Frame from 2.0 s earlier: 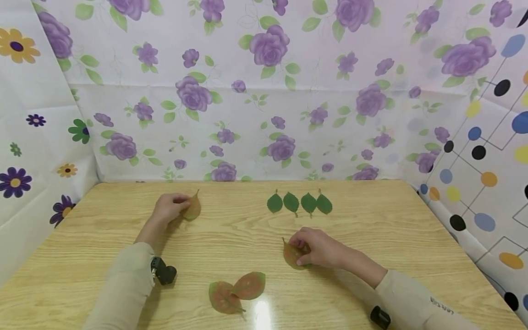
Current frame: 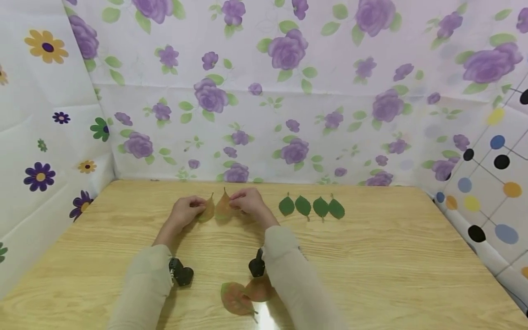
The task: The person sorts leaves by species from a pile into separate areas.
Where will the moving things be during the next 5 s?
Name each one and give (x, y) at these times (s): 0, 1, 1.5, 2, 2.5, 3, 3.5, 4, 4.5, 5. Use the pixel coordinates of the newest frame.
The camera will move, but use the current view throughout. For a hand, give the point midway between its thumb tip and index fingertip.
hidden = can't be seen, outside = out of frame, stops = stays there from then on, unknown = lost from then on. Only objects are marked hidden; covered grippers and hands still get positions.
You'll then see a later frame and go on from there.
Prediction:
left hand: (204, 204) (204, 203) (204, 205) (204, 204) (204, 205) (205, 204) (204, 204) (195, 198) (203, 202) (241, 278)
right hand: (229, 202) (229, 205) (230, 204) (226, 194) (256, 257) (268, 285) stops

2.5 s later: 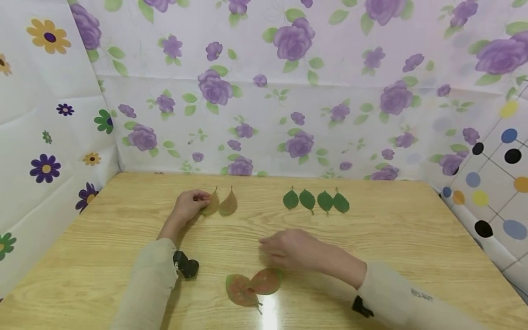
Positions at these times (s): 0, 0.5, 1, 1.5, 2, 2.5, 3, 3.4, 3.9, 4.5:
reddish leaf with green edge: (242, 290) (242, 290) (242, 290) (242, 290) (242, 290) (243, 293) (245, 292) (241, 290) (247, 252) (250, 210)
left hand: (208, 198) (209, 198) (208, 198) (199, 191) (207, 196) (246, 271) (246, 286) (242, 285) (247, 244) (246, 206)
right hand: (260, 251) (273, 278) (270, 280) (269, 280) (271, 281) stops

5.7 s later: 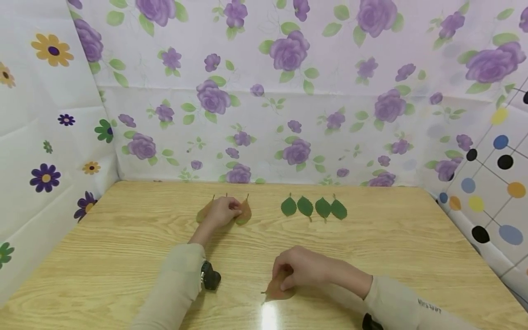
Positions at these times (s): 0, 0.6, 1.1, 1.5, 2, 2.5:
reddish leaf with green tip: (279, 288) (269, 215) (264, 210) (261, 211) stops
right hand: (275, 281) (271, 211) (266, 205) (265, 208) (264, 208) (272, 204)

